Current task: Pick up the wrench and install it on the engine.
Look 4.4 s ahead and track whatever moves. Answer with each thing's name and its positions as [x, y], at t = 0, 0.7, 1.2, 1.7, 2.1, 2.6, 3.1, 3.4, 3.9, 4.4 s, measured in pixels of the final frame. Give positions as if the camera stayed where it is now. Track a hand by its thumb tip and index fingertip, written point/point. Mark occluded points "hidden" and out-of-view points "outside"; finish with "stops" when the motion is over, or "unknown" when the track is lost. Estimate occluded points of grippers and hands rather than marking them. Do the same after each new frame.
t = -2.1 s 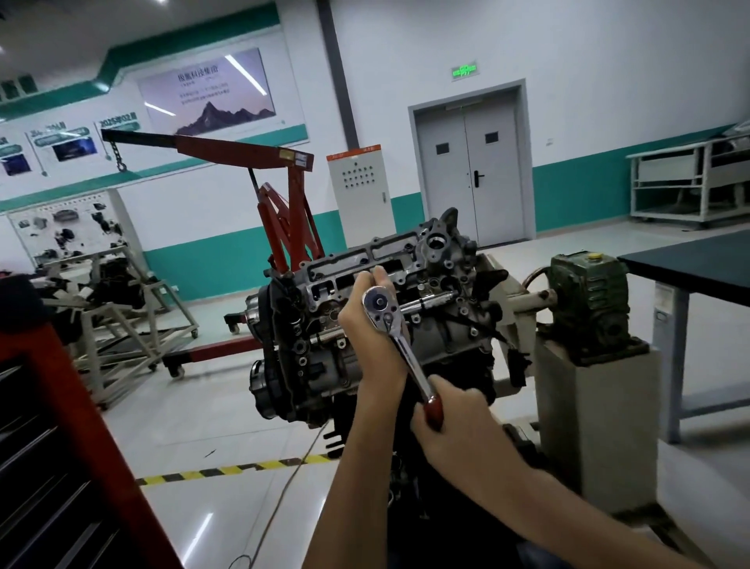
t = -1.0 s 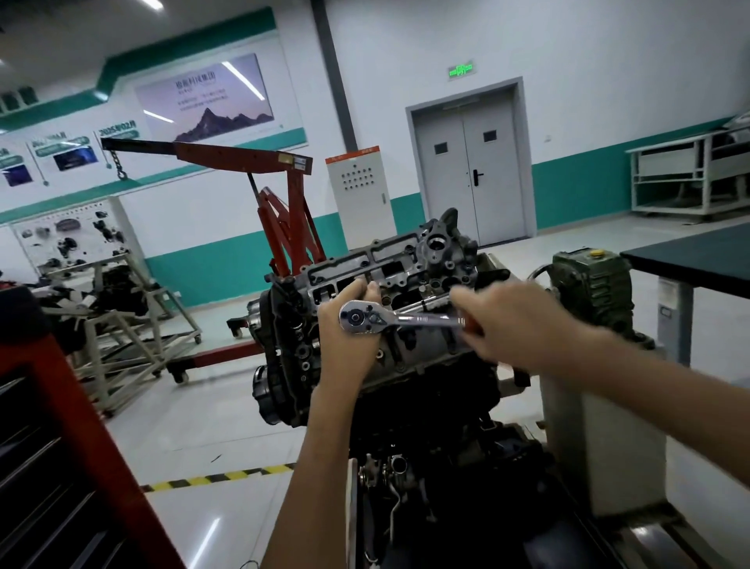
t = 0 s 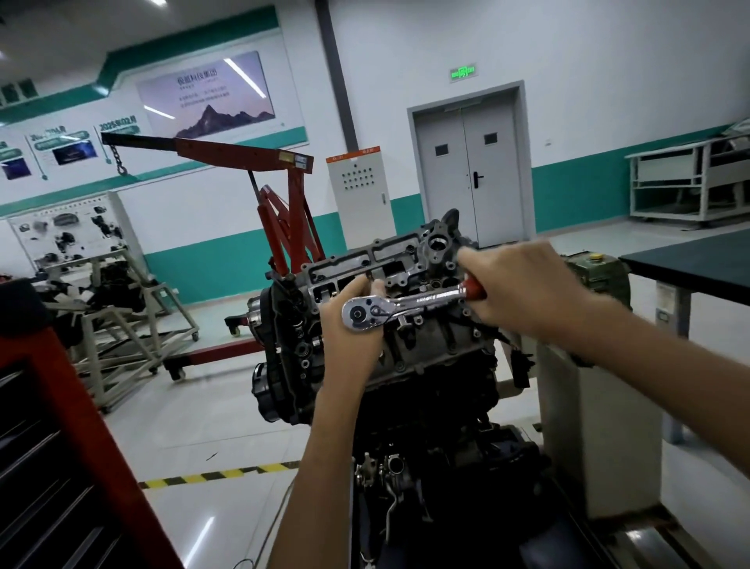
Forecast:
chrome ratchet wrench with red handle: [415, 302] [429, 289] [402, 363] [409, 329] [406, 344] [413, 345] [438, 291] [422, 353] [442, 294] [406, 358]
left hand: [379, 280]/[374, 314] [396, 293]/[396, 311] [380, 277]/[381, 310] [371, 280]/[376, 312] [379, 281]/[373, 316] [385, 277]/[380, 312] [397, 297]/[400, 318] [398, 272]/[393, 306] [400, 291]/[397, 314] [383, 285]/[376, 318]
right hand: [461, 287]/[465, 276] [474, 265]/[475, 254] [409, 405]/[429, 415] [444, 340]/[462, 335] [436, 376]/[449, 374] [430, 383]/[448, 387] [480, 271]/[486, 261] [428, 396]/[448, 407] [489, 279]/[497, 268] [426, 397]/[442, 396]

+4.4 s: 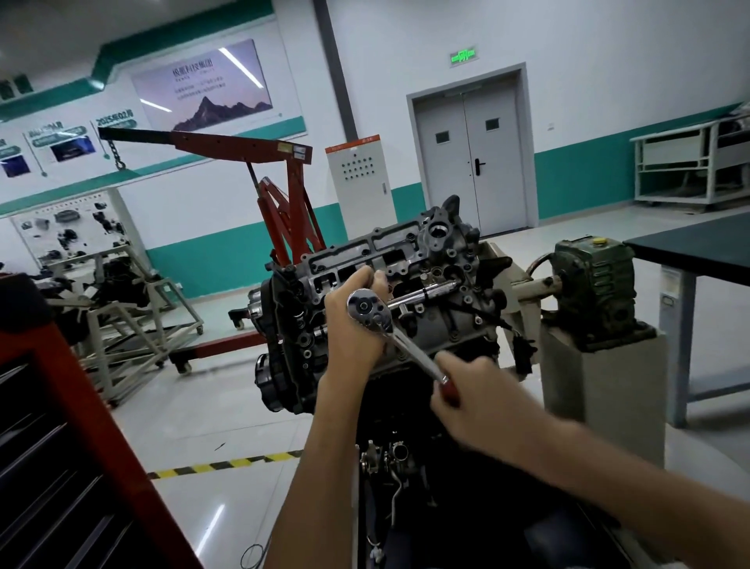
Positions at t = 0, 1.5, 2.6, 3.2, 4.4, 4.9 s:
chrome ratchet wrench with red handle: [407, 345] [411, 345] [417, 289] [400, 344] [414, 323] [422, 297]
left hand: [382, 273]/[376, 306] [382, 265]/[385, 290] [378, 281]/[372, 305] [374, 273]/[369, 304] [378, 275]/[369, 309] [389, 280]/[380, 309]
right hand: [427, 384]/[443, 383] [418, 384]/[434, 391] [462, 278]/[464, 266] [426, 385]/[436, 379] [455, 335]/[462, 329] [469, 295]/[470, 289]

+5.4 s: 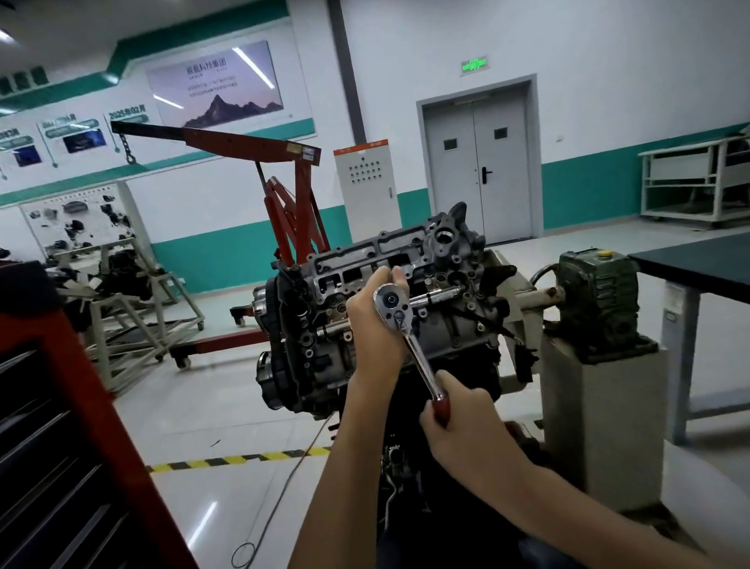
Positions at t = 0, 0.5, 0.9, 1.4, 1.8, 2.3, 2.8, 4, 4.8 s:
chrome ratchet wrench with red handle: [417, 354] [425, 300] [406, 347] [421, 334] [427, 311] [419, 352] [431, 309] [399, 360] [419, 356]
left hand: [399, 268]/[403, 293] [389, 278]/[381, 310] [385, 269]/[398, 296] [394, 272]/[385, 305] [390, 281]/[379, 312] [408, 270]/[424, 290] [395, 283]/[384, 314] [380, 276]/[389, 305] [406, 270]/[402, 307]
right hand: [420, 405]/[434, 412] [476, 293]/[474, 285] [422, 394]/[436, 394] [446, 372]/[460, 371] [467, 318]/[472, 309] [412, 404]/[420, 412] [477, 316]/[483, 309] [408, 410]/[416, 407] [420, 406]/[423, 405]

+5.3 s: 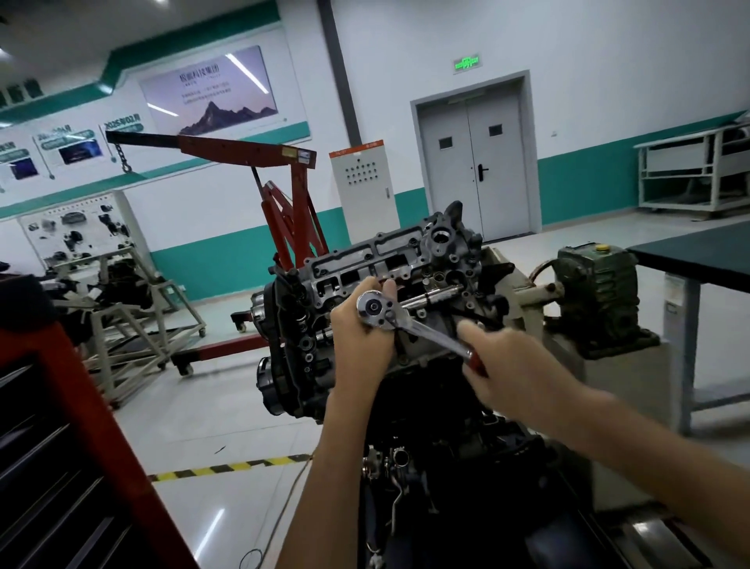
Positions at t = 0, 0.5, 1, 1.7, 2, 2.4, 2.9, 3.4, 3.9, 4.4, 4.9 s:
chrome ratchet wrench with red handle: [424, 332] [416, 303] [394, 359] [400, 344] [402, 344] [408, 336] [420, 304] [403, 361] [422, 306] [412, 345] [415, 341]
left hand: [393, 279]/[384, 314] [382, 286]/[382, 312] [381, 279]/[386, 281] [377, 272]/[383, 299] [379, 277]/[386, 304] [379, 282]/[372, 315] [384, 289]/[379, 311] [392, 279]/[401, 299] [391, 288]/[378, 318] [385, 278]/[381, 314] [392, 271]/[396, 298]
right hand: [462, 359]/[463, 350] [465, 300]/[461, 291] [391, 419]/[398, 422] [422, 393]/[431, 389] [439, 379]/[444, 374] [450, 361]/[453, 357] [472, 305]/[467, 299] [407, 416]/[419, 426] [470, 302]/[469, 296] [444, 389]/[446, 385] [436, 389]/[440, 388]

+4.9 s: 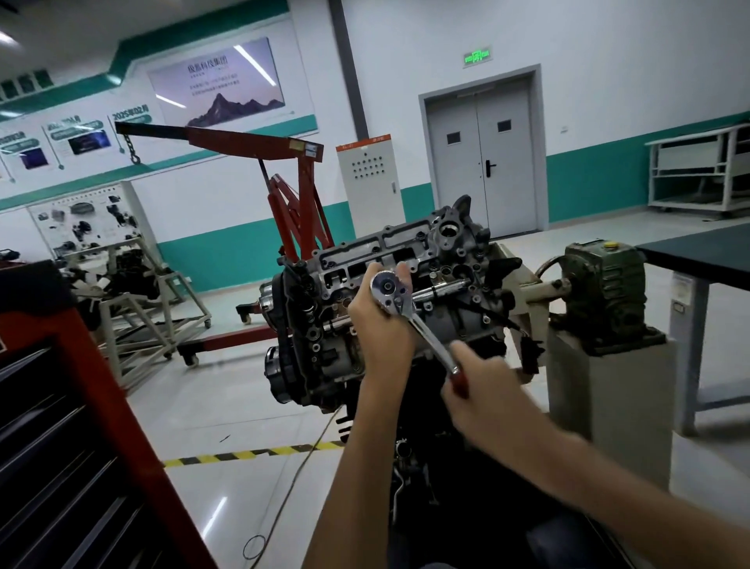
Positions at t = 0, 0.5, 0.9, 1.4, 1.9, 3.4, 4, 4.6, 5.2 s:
chrome ratchet wrench with red handle: [423, 331] [437, 282] [409, 345] [436, 285] [419, 328] [412, 340] [416, 349] [426, 314] [435, 284]
left hand: [402, 262]/[405, 288] [402, 284]/[402, 306] [397, 261]/[402, 269] [399, 282]/[406, 297] [394, 270]/[388, 302] [393, 272]/[389, 303] [404, 275]/[407, 294] [398, 282]/[382, 309] [407, 291]/[396, 306]
right hand: [443, 378]/[447, 377] [490, 272]/[486, 260] [406, 402]/[414, 406] [488, 282]/[480, 271] [455, 361]/[460, 356] [433, 385]/[443, 382] [419, 404]/[429, 406] [468, 328]/[474, 323] [484, 277]/[484, 264]

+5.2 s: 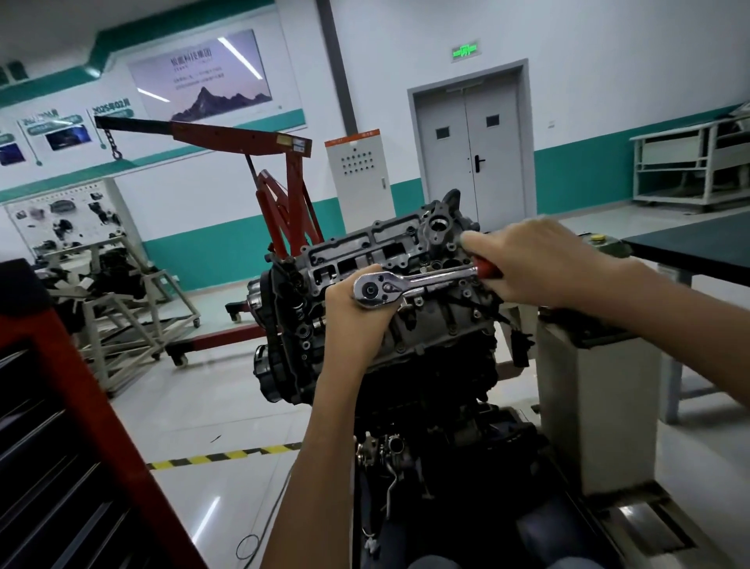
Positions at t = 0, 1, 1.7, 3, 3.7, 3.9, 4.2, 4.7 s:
chrome ratchet wrench with red handle: [425, 279] [405, 298] [415, 284] [415, 319] [406, 340] [417, 287] [412, 315] [430, 287]
left hand: [398, 286]/[387, 302] [376, 288]/[364, 299] [387, 291]/[380, 301] [385, 294]/[381, 306] [390, 287]/[384, 300] [381, 293]/[377, 307] [387, 295]/[378, 295] [390, 291]/[386, 306]
right hand: [474, 272]/[474, 258] [453, 303]/[456, 297] [468, 273]/[469, 263] [452, 347]/[458, 341] [424, 386]/[430, 380] [464, 282]/[461, 271] [450, 341]/[455, 338] [476, 287]/[479, 283]

